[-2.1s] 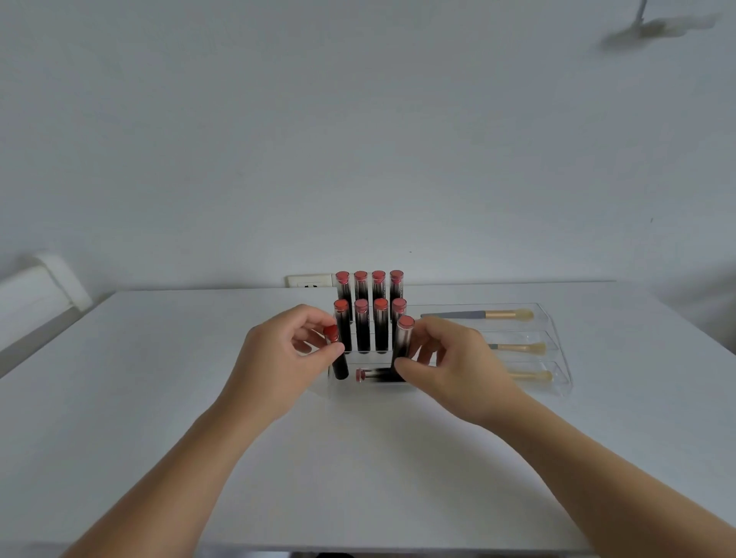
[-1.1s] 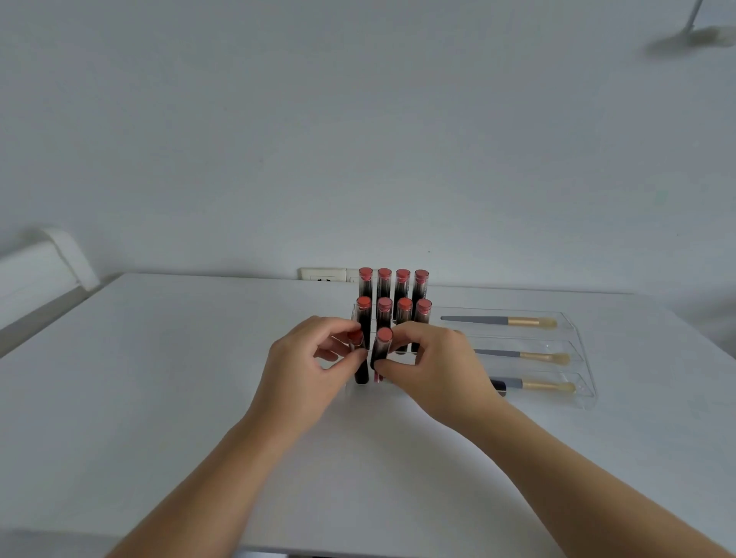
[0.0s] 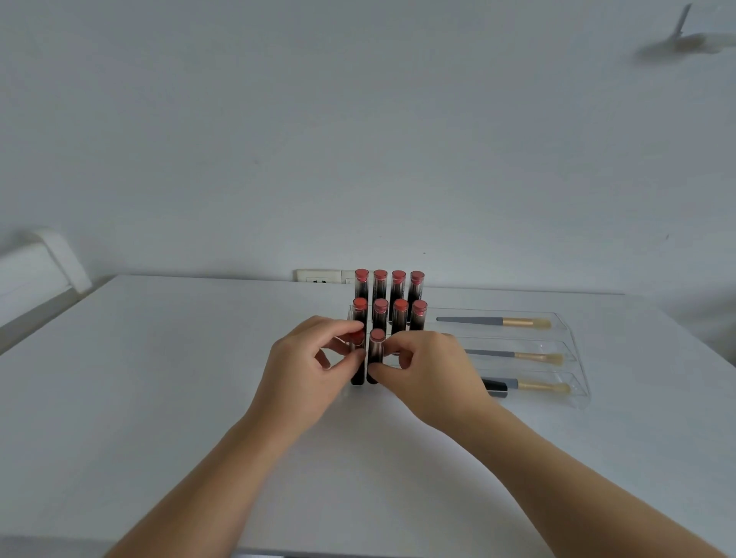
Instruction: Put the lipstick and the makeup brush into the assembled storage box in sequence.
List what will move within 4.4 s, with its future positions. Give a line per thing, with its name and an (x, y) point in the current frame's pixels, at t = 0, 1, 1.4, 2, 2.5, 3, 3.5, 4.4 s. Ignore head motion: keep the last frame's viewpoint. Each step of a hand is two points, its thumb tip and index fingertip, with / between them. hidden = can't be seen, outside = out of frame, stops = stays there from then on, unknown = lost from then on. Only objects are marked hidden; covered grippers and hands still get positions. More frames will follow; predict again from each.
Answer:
right hand: (369, 360)/(373, 362) (377, 361)/(385, 364) (381, 368)/(387, 359) (402, 368)/(401, 372) (414, 368)/(409, 376) (434, 374)/(428, 385) (408, 386)/(411, 374) (403, 387)/(409, 376)

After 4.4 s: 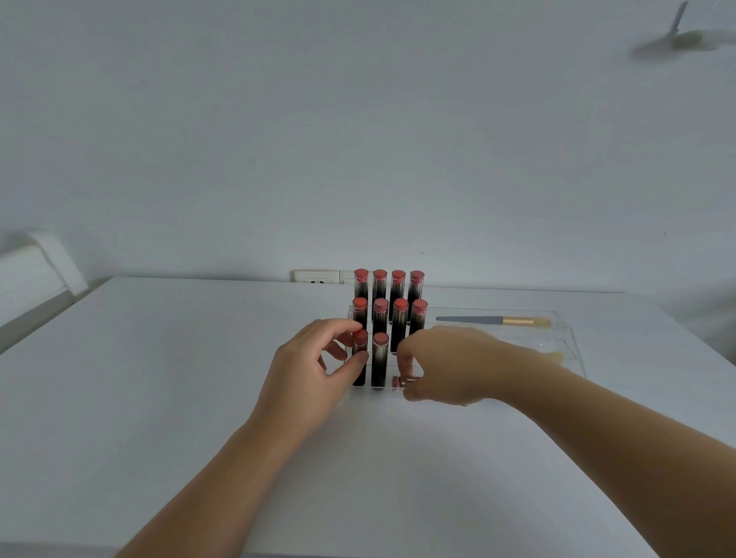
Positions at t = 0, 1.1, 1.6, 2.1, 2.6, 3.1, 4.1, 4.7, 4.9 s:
black lipstick with pink cap: (411, 382) (416, 360) (402, 360) stops
left hand: (360, 357)/(362, 329) (362, 359)/(363, 331) (377, 369)/(358, 329) (376, 370)/(356, 332) (378, 374)/(355, 329) (369, 369)/(353, 336) (371, 373)/(351, 338) (377, 375)/(338, 313) (376, 376)/(345, 318)
right hand: (402, 388)/(407, 377) (406, 350)/(415, 348) (398, 354)/(400, 349) (396, 350)/(399, 346) (399, 360)/(398, 346) (399, 361)/(399, 348) (409, 360)/(414, 350) (479, 385)/(483, 379) (466, 377)/(457, 372)

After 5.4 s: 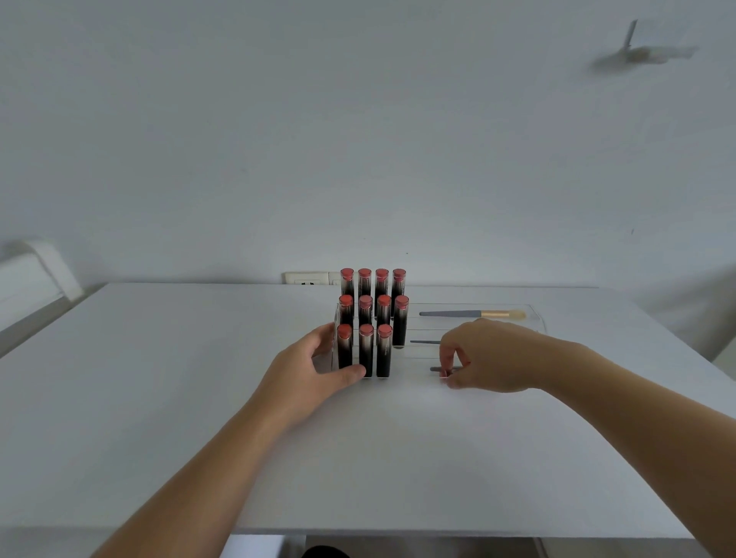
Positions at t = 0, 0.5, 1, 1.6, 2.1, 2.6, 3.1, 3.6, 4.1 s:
black lipstick with red cap: (458, 373) (454, 370) (481, 371) (520, 369) (470, 343) (407, 350) stops
left hand: (364, 369)/(342, 323) (362, 369)/(340, 322) (363, 372)/(341, 325) (363, 371)/(343, 326) (370, 380)/(346, 313) stops
right hand: (440, 375)/(444, 369) (442, 374)/(435, 372) (466, 380)/(468, 377) (497, 370)/(492, 369) (452, 326)/(451, 317) (406, 339)/(404, 333) (403, 350)/(400, 333) (402, 353)/(400, 329) (408, 354)/(397, 327)

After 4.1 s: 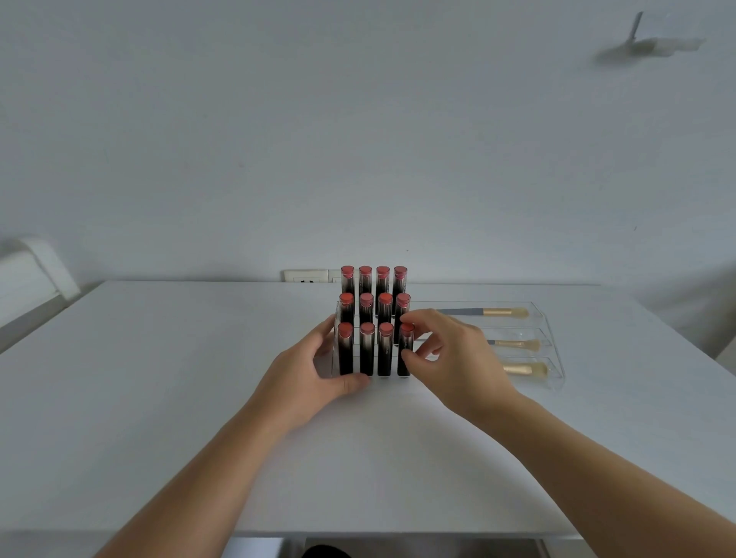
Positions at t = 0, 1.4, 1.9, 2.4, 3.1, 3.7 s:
clear acrylic storage box: (444, 344) (444, 344) (444, 344) (444, 344) (430, 332) (430, 334)
left hand: (370, 379)/(347, 307) (366, 381)/(342, 308) (366, 382)/(342, 307) (362, 380)/(343, 311) (346, 368)/(334, 316) (340, 379)/(310, 324)
right hand: (409, 352)/(397, 326) (465, 358)/(460, 353) (485, 378)/(476, 366) (545, 348)/(544, 331) (535, 333)/(522, 344) (546, 364)/(541, 362)

